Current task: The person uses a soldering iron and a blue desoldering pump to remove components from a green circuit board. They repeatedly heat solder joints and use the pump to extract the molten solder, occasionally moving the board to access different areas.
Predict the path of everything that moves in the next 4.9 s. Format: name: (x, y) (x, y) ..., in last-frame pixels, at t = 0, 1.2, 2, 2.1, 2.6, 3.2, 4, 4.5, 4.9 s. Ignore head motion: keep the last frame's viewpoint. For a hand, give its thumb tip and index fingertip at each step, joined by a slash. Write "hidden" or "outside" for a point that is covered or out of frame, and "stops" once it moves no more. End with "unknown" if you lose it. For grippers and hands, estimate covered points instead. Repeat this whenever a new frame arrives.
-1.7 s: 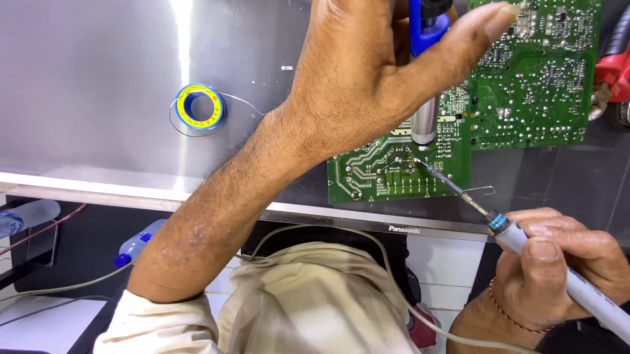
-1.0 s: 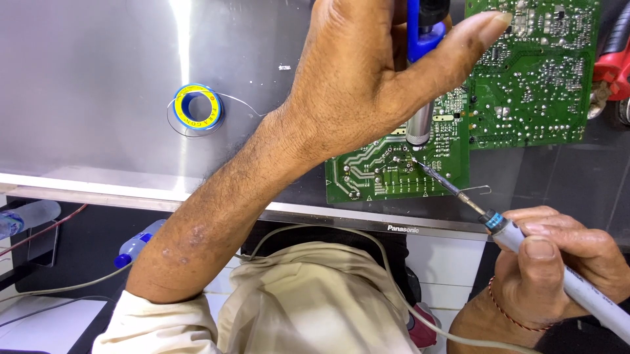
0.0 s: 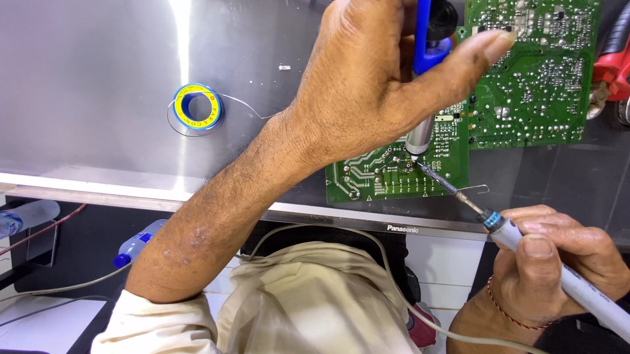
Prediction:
blue and silver desoldering pump: (427, 75) (416, 58) (422, 72) (421, 72) (423, 73) (423, 74) (423, 72) (424, 69) (360, 52)
left hand: (502, 45)/(434, 37) (479, 6)/(437, 25) (489, 42)/(424, 32) (487, 44)/(422, 33) (488, 44)/(419, 41) (490, 45)/(426, 32) (490, 43)/(427, 35) (493, 38)/(422, 44) outside/(373, 17)
right hand: (532, 236)/(538, 238) (538, 248)/(542, 246) (532, 244)/(537, 244) stops

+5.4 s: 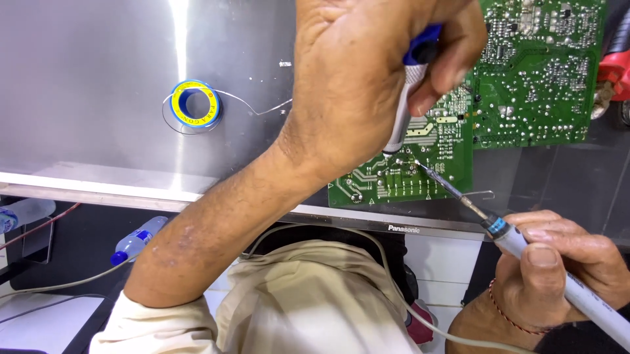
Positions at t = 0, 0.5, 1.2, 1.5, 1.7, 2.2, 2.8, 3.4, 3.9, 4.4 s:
grey soldering iron: (521, 247) (519, 245) (519, 246) (520, 248) (517, 247) (519, 247) (520, 247) (519, 248) (537, 256) (601, 231)
blue and silver desoldering pump: (415, 69) (440, 65) (428, 57) (423, 55) (423, 55) (426, 58) (435, 72) (439, 72) (405, 57) (398, 39)
left hand: outside/(456, 55) (488, 5)/(474, 42) (504, 8)/(480, 30) (493, 3)/(479, 32) (492, 0)/(484, 21) (503, 4)/(479, 28) (515, 36)/(456, 63) (497, 38)/(455, 46) outside/(425, 38) outside
right hand: (538, 245)/(540, 243) (534, 245)/(539, 242) (533, 246)/(540, 242) (534, 249)/(540, 245) (535, 246)/(539, 243) (535, 246)/(540, 243) (534, 244)/(538, 243) (535, 245)/(538, 243) (561, 257)/(564, 254) (619, 320)/(623, 239)

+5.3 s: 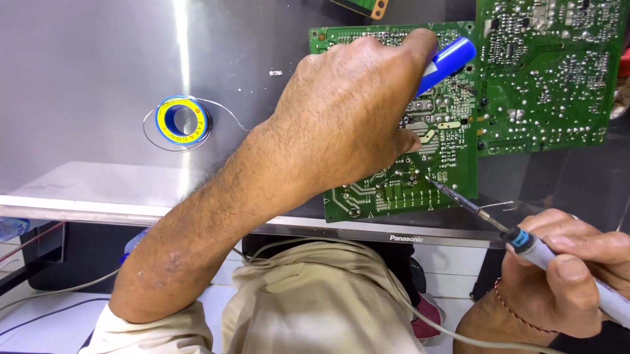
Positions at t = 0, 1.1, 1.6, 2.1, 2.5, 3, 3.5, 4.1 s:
grey soldering iron: (534, 251) outside hidden hidden hidden hidden hidden hidden
blue and silver desoldering pump: (428, 79) (336, 96) (480, 315) (433, 329) hidden hidden (554, 243) hidden
right hand: (565, 257)/(559, 251) outside/(562, 265) unknown

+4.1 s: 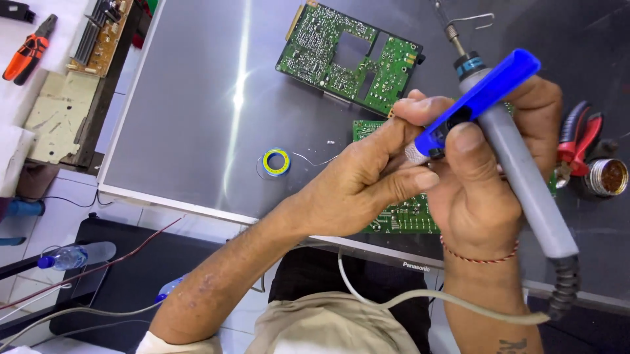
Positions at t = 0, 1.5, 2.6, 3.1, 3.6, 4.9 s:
grey soldering iron: (502, 133) hidden hidden hidden hidden (512, 271)
blue and silver desoldering pump: (433, 141) (491, 91) (495, 114) (520, 124) (519, 135) (399, 122)
left hand: (427, 177)/(443, 116) (386, 176)/(381, 153) (301, 128)/(297, 128) unknown
right hand: (459, 133)/(488, 88) (579, 39)/(528, 41) (571, 72)/(531, 73) (595, 89)/(562, 87) (600, 114)/(569, 99) (542, 281)/(532, 271)

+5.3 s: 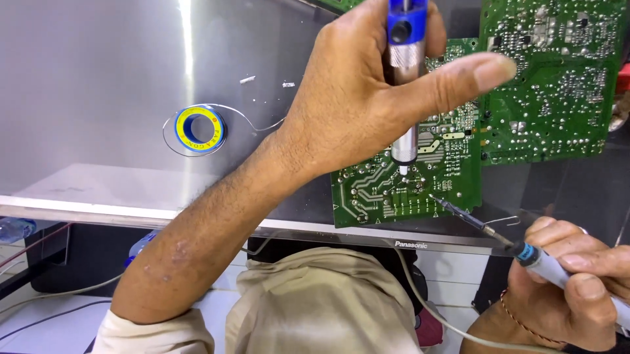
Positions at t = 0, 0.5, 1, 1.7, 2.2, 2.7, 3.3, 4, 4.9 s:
grey soldering iron: (539, 263) (513, 267) (502, 265) (501, 263) (501, 262) (493, 271) (502, 256) (503, 256) (495, 268)
blue and silver desoldering pump: (406, 64) (416, 85) (412, 94) (418, 94) (418, 94) (423, 90) (416, 92) stops
left hand: (495, 70)/(419, 63) (484, 96)/(431, 75) (483, 109)/(417, 85) (482, 110)/(443, 75) (481, 112)/(420, 83) (483, 107)/(470, 38) (477, 111)/(432, 77) (482, 109)/(447, 70) (480, 110)/(428, 80)
right hand: (576, 285)/(564, 264) (547, 286)/(540, 269) (527, 276)/(529, 263) (525, 271)/(524, 258) (524, 266)/(525, 257) (506, 285)/(513, 270) (520, 257)/(523, 253) (521, 258)/(519, 250) (513, 272)/(515, 264)

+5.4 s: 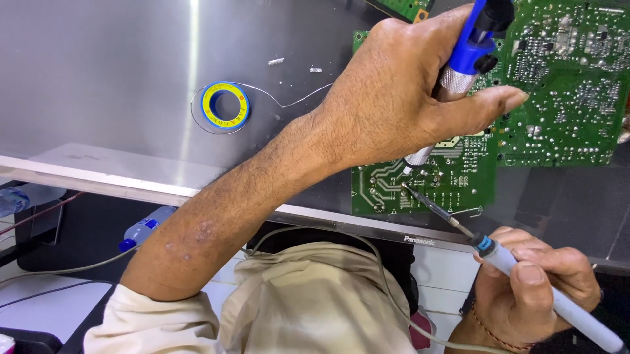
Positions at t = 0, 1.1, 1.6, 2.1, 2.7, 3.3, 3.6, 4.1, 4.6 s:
blue and silver desoldering pump: (456, 81) (455, 81) (457, 83) (392, 83) (384, 110) (392, 112) (392, 113) (394, 113) (409, 122)
left hand: (518, 101)/(467, 70) (514, 100)/(496, 42) (523, 101)/(469, 72) (483, 109)/(435, 17) (455, 138)/(419, 51) (463, 146)/(427, 58) (464, 143)/(427, 60) (460, 128)/(433, 51) (457, 140)/(432, 74)

